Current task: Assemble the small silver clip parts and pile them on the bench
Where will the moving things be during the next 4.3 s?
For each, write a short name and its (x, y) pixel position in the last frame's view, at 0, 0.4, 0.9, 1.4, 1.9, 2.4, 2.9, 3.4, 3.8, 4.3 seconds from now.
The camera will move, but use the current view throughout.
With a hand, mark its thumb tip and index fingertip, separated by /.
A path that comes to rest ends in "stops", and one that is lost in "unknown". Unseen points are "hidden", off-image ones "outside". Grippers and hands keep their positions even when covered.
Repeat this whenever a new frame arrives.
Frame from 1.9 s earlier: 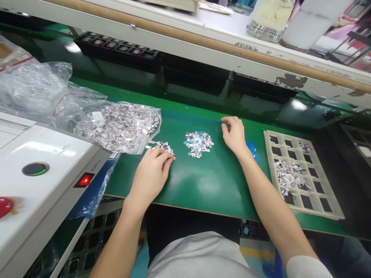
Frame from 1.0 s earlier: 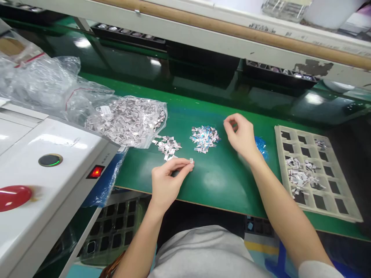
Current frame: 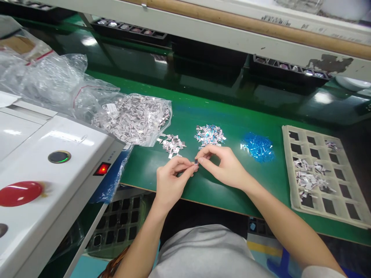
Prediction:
small silver clip: (196, 162) (196, 162) (204, 149) hidden hidden hidden hidden hidden hidden hidden
small silver clip: hidden hidden hidden hidden (195, 156) (197, 161) (195, 159) (196, 161) (196, 161) (209, 152)
left hand: (197, 166)/(191, 167) (197, 167)/(191, 167) (192, 159)/(192, 153) (184, 143)/(187, 145) (195, 158)/(194, 156) (197, 163)/(194, 160) (196, 164)/(193, 163) (195, 164)/(195, 163) (197, 165)/(196, 164) (181, 146)/(184, 145)
right hand: (200, 159)/(198, 163) (200, 159)/(196, 163) (209, 150)/(205, 151) (230, 124)/(226, 124) (235, 119)/(230, 115) (235, 119)/(232, 117) (206, 149)/(204, 153) (199, 156)/(198, 161) (199, 160)/(194, 158) (212, 146)/(212, 145)

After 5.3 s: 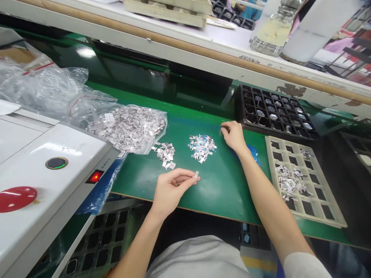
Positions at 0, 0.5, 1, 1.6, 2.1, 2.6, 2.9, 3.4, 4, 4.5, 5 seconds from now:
small silver clip: (197, 175) (190, 169) (191, 169) (194, 167) hidden hidden hidden hidden hidden hidden hidden
small silver clip: hidden hidden hidden hidden hidden (174, 160) (186, 166) (191, 170) (190, 171) (198, 158) hidden
left hand: (198, 178)/(196, 177) (194, 173)/(190, 173) (194, 173)/(192, 173) (183, 166)/(185, 163) (166, 157)/(167, 160) (176, 162)/(173, 167) (191, 171)/(183, 169) (193, 175)/(187, 175) (193, 177)/(188, 176) (172, 155)/(173, 150) (167, 149)/(171, 149)
right hand: (223, 128)/(219, 127) (205, 153)/(202, 155) (194, 166)/(192, 171) (198, 164)/(194, 162) (214, 136)/(212, 135) (223, 127)/(219, 125) (223, 128)/(220, 129) (195, 168)/(192, 173) (193, 171)/(188, 170) (202, 158)/(200, 158) (221, 127)/(218, 127)

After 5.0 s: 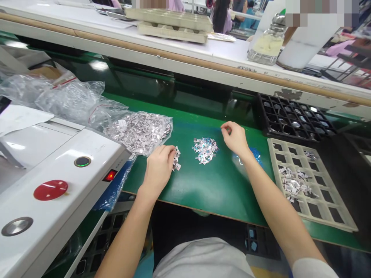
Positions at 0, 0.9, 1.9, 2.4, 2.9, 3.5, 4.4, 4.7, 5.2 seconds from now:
small silver clip: hidden (182, 160) (190, 167) (194, 170) (193, 170) (194, 172) hidden hidden hidden
left hand: (173, 151)/(176, 151) (182, 158)/(182, 157) (191, 174)/(195, 172) (192, 176)/(190, 172) (193, 176)/(188, 174) (192, 177)/(188, 175) (171, 158)/(173, 157) (178, 163)/(177, 163) (193, 173)/(193, 171)
right hand: (223, 130)/(220, 130) (223, 130)/(221, 131) (208, 155)/(206, 157) (198, 168)/(195, 170) (196, 168)/(195, 171) (197, 167)/(192, 167) (208, 149)/(206, 146) (223, 130)/(219, 128) (223, 131)/(221, 132)

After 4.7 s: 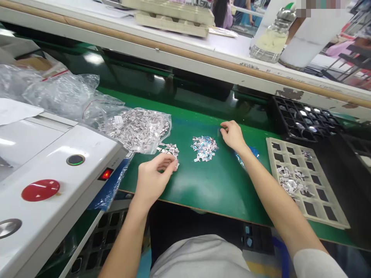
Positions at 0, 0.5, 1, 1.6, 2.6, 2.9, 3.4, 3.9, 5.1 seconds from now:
small silver clip: hidden hidden hidden hidden hidden hidden hidden (184, 164) (195, 168)
left hand: (177, 162)/(176, 162) (192, 172)/(192, 170) (195, 175)/(196, 177) (196, 176)/(194, 177) (173, 162)/(175, 161) (171, 162)/(172, 163) (173, 161)/(173, 163) (185, 166)/(183, 167) (194, 172)/(196, 171)
right hand: (222, 129)/(219, 127) (222, 130)/(220, 131) (207, 158)/(206, 159) (199, 169)/(197, 171) (207, 157)/(203, 154) (223, 131)/(219, 130) (220, 129)/(217, 128) (210, 148)/(208, 149) (199, 168)/(193, 166)

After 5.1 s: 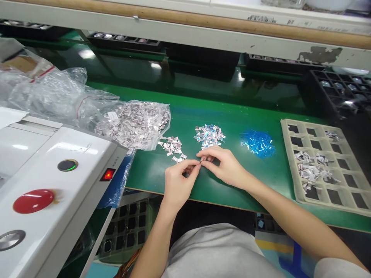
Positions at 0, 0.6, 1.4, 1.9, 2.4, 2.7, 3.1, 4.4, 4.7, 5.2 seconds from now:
small silver clip: hidden hidden (197, 163) (198, 162) (199, 164) (199, 165) (208, 153) hidden hidden hidden
left hand: (199, 165)/(201, 164) (179, 151)/(182, 150) (199, 167)/(196, 163) (202, 166)/(196, 168) (202, 167)/(198, 170) (203, 169)/(200, 171) (180, 152)/(182, 149) (206, 165)/(206, 165) (206, 165)/(205, 165) (203, 165)/(202, 164)
right hand: (205, 161)/(197, 159) (217, 138)/(212, 134) (226, 115)/(222, 114) (211, 151)/(207, 153) (205, 162)/(201, 166) (203, 163)/(198, 162) (214, 151)/(211, 150) (223, 113)/(219, 112) (224, 112)/(221, 113) (214, 140)/(211, 142)

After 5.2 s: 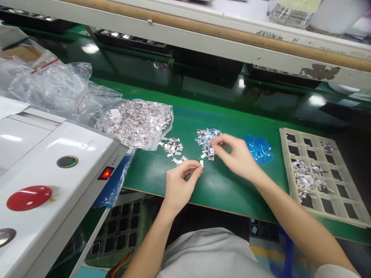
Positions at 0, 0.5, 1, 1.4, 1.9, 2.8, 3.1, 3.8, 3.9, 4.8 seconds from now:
small silver clip: hidden hidden hidden hidden (190, 171) (197, 168) (196, 165) (196, 166) (196, 166) hidden
left hand: (203, 168)/(201, 168) (202, 169)/(200, 168) (192, 168)/(192, 166) (176, 165)/(180, 162) (190, 174)/(189, 175) (194, 170)/(196, 171) (194, 169)/(196, 169) (193, 169)/(197, 170) (193, 170)/(197, 171) (189, 163)/(191, 163)
right hand: (215, 144)/(212, 146) (205, 162)/(202, 165) (209, 163)/(206, 163) (214, 149)/(209, 146) (222, 118)/(219, 116) (211, 146)/(207, 148) (202, 162)/(198, 164) (200, 164)/(196, 165) (199, 166)/(195, 165) (225, 121)/(220, 118)

